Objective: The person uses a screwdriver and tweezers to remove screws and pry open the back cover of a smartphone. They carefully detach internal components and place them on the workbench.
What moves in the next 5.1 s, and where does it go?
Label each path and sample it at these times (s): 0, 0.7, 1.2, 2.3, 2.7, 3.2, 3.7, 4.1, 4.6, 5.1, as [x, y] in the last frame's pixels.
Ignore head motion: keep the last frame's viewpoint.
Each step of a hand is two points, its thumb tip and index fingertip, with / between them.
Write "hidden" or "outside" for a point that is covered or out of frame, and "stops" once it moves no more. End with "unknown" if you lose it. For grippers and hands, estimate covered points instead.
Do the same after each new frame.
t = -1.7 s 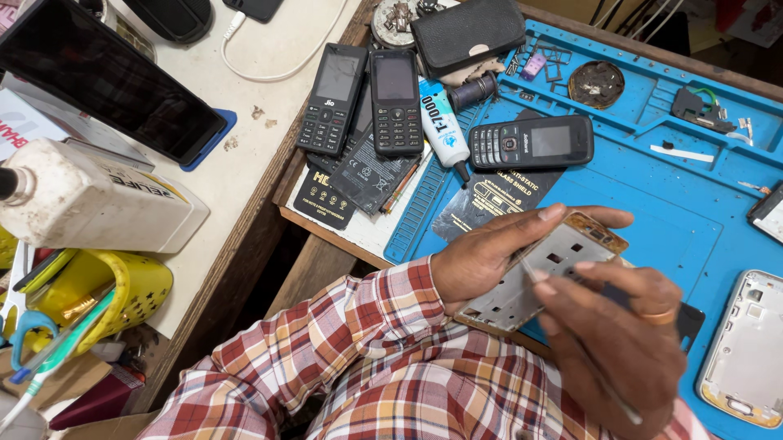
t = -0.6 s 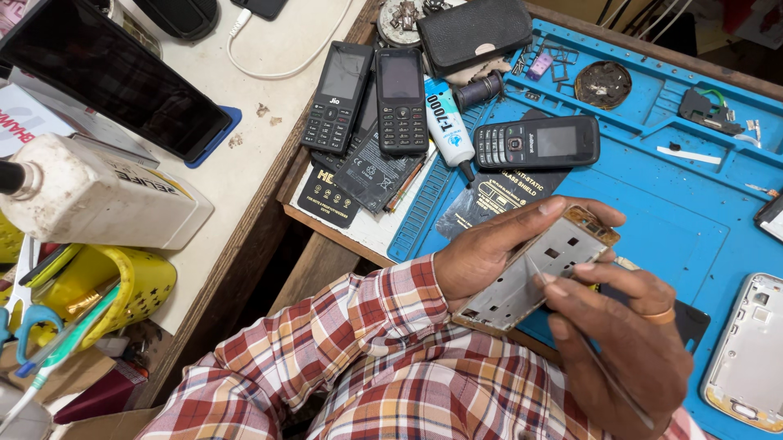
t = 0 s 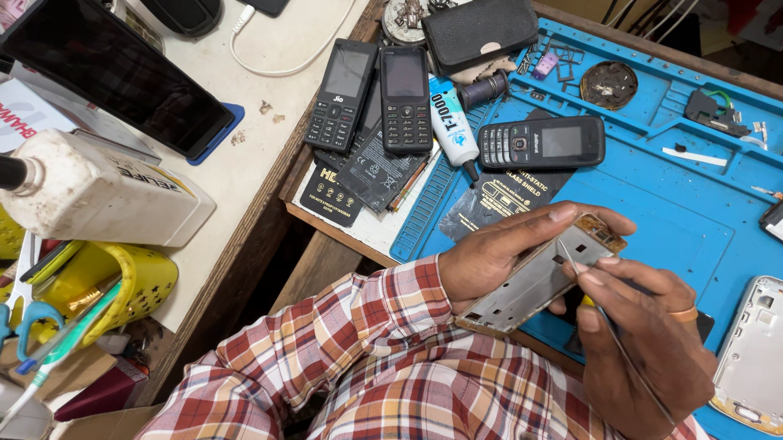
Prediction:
gold-edged silver smartphone frame: [540, 275] [540, 264] [533, 260] [539, 281] [537, 286] [539, 284] [532, 285] [532, 284] [533, 278] [529, 259]
thin metal pry tool: [615, 334] [576, 349] [552, 361] [622, 345] [636, 341] [598, 344] [611, 341] [586, 353] [556, 367] [518, 383]
left hand: [556, 204]/[612, 233] [551, 187]/[600, 224] [540, 179]/[592, 214] [560, 210]/[613, 246] [568, 215]/[620, 255] [568, 213]/[612, 253] [561, 212]/[612, 249] [556, 209]/[605, 250] [546, 202]/[595, 243] [533, 179]/[588, 211]
right hand: [582, 296]/[591, 274] [537, 316]/[542, 291] [513, 333]/[510, 309] [589, 305]/[596, 289] [606, 300]/[615, 289] [570, 315]/[577, 297] [581, 302]/[590, 291] [553, 318]/[559, 298] [524, 337]/[526, 313] [490, 370]/[483, 343]

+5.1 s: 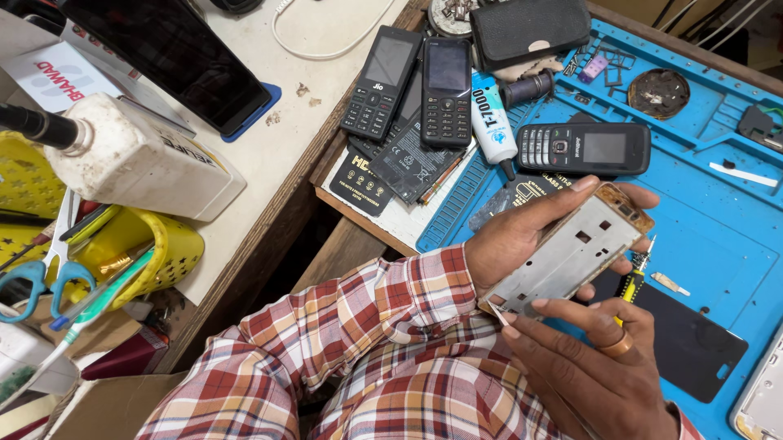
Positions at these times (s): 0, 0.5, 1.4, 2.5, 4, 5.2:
gold-edged silver smartphone frame: [565, 255] [557, 229] [551, 219] [561, 232] [541, 282] [564, 277]
thin metal pry tool: [546, 379] [556, 372] [565, 375] [600, 359] [592, 320] [679, 347]
left hand: [577, 174]/[633, 211] [539, 151]/[606, 165] [533, 153]/[587, 141] [553, 167]/[612, 165] [535, 191]/[595, 208] [564, 179]/[643, 204]
right hand: [517, 364]/[512, 336] [526, 361]/[522, 334] [534, 352]/[530, 334] [559, 343]/[548, 321] [594, 321]/[599, 300] [654, 308]/[667, 275]

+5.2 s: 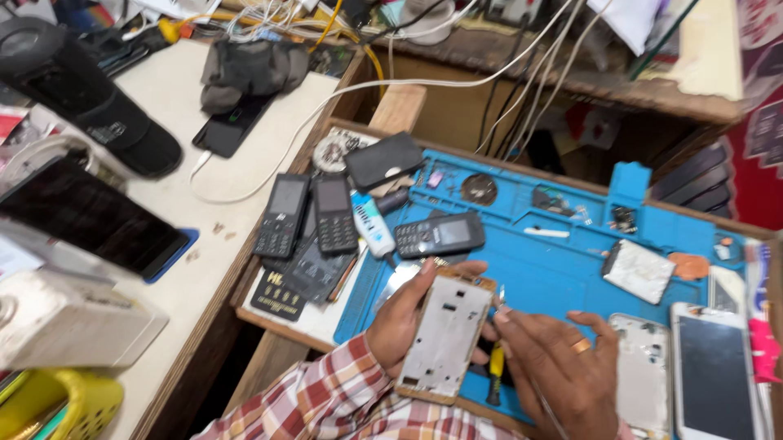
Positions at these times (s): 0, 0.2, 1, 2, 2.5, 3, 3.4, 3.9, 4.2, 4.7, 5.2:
gold-edged silver smartphone frame: [445, 336] [450, 335] [453, 338] [450, 343] [443, 369] [446, 361] [442, 363] [450, 357] [444, 356] [443, 360] [446, 353]
thin metal pry tool: [529, 373] [533, 374] [526, 364] [537, 376] [525, 382] [531, 377] [527, 377] [498, 393] [523, 378] [527, 375] [486, 390]
left hand: [426, 259]/[485, 269] [430, 259]/[489, 268] [437, 274]/[484, 266] [438, 269]/[497, 291] [466, 294]/[489, 361] [462, 285]/[497, 347] [463, 290]/[501, 345] [462, 286]/[509, 316] [459, 279]/[511, 316] [468, 285]/[512, 319] [460, 280]/[506, 310]
right hand: [510, 346]/[505, 318] [511, 341]/[505, 317] [508, 340]/[504, 318] [515, 338]/[513, 320] [506, 359]/[506, 340] [515, 353]/[513, 339] [507, 353]/[507, 340] [482, 366]/[481, 348] [500, 352]/[497, 340] [502, 346]/[502, 331] [468, 369]/[466, 351]

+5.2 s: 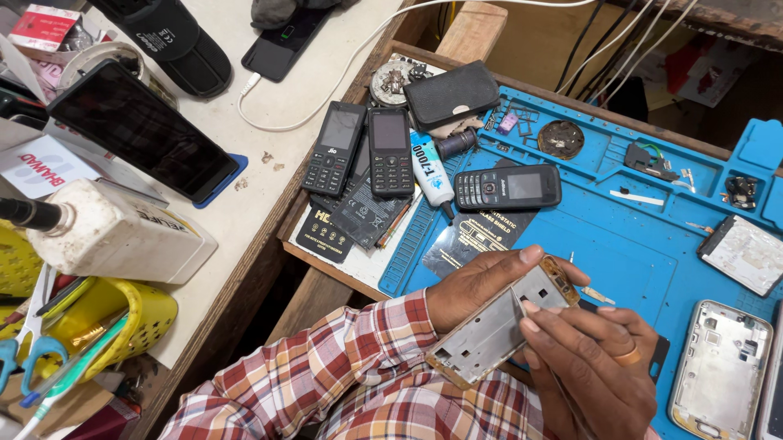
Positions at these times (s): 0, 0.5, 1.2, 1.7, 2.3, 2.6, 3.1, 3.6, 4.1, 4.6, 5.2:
thin metal pry tool: [548, 369] [550, 371] [550, 377] [566, 366] [564, 366] [558, 372] [573, 369] [568, 367] [553, 377] [569, 367] [556, 379]
right hand: [527, 343]/[528, 324] [530, 345]/[529, 328] [525, 343]/[525, 327] [542, 341]/[539, 325] [540, 339]/[538, 325] [531, 340]/[531, 327] [547, 337]/[547, 322] [544, 338]/[541, 325] [526, 352]/[524, 335] [545, 342]/[542, 329] [524, 350]/[521, 334]

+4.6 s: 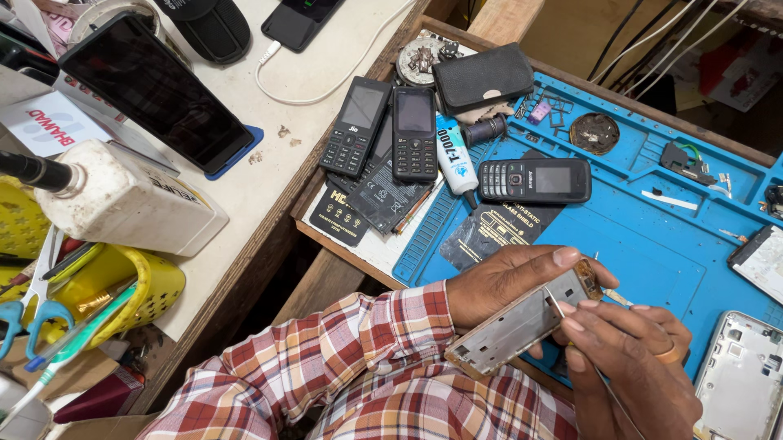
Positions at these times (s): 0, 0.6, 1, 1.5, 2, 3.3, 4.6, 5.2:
gold-edged silver smartphone frame: [521, 320] [522, 318] [521, 320] [527, 333] [528, 340] [518, 278] [599, 283] [560, 264]
thin metal pry tool: [597, 370] [582, 382] [609, 373] [591, 368] [589, 354] hidden [736, 402] [630, 371]
left hand: [566, 248]/[608, 283] [564, 246]/[598, 285] [564, 248]/[606, 283] [573, 265]/[606, 301] [582, 275]/[609, 311] [498, 189]/[564, 206] [583, 323]/[596, 243] [527, 205]/[600, 221]
right hand: [573, 342]/[571, 329] [549, 349]/[547, 333] [577, 336]/[576, 326] [558, 333]/[573, 320] [564, 318]/[584, 326] [607, 339]/[627, 334] [686, 386]/[696, 376] [586, 332]/[588, 322]

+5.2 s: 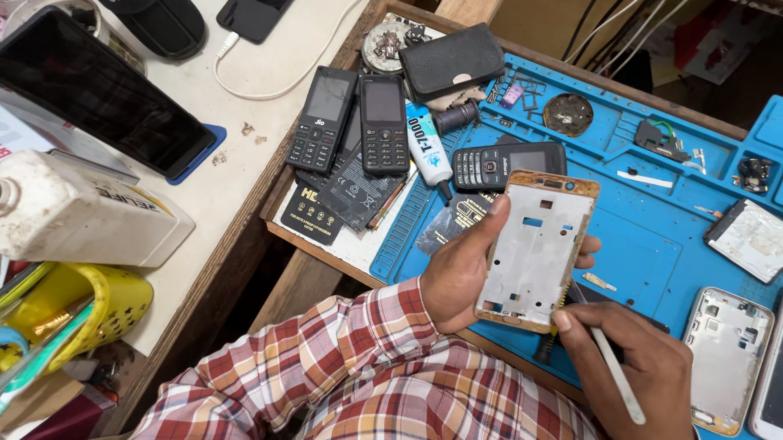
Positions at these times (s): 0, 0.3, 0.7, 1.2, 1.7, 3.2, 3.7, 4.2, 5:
gold-edged silver smartphone frame: [536, 252] [547, 263] [599, 254] [580, 267] [552, 251] [576, 318] [554, 252] [532, 229] [557, 254]
thin metal pry tool: [608, 354] [618, 358] [675, 356] [590, 380] [622, 352] [666, 355] [659, 366] [619, 380] [654, 375]
left hand: [499, 194]/[573, 206] [517, 216]/[574, 234] [562, 272]/[580, 279] [544, 257]/[587, 232] [518, 217]/[585, 246] [561, 275]/[585, 341] [523, 210]/[580, 242] [498, 194]/[560, 209] [522, 215]/[584, 242]
right hand: [564, 319]/[566, 308] [568, 319]/[568, 314] [622, 307]/[618, 302] [538, 347]/[556, 321] [596, 336]/[602, 307] [605, 320]/[631, 327] [606, 329]/[627, 330] [586, 347]/[582, 320] [614, 343]/[614, 326]

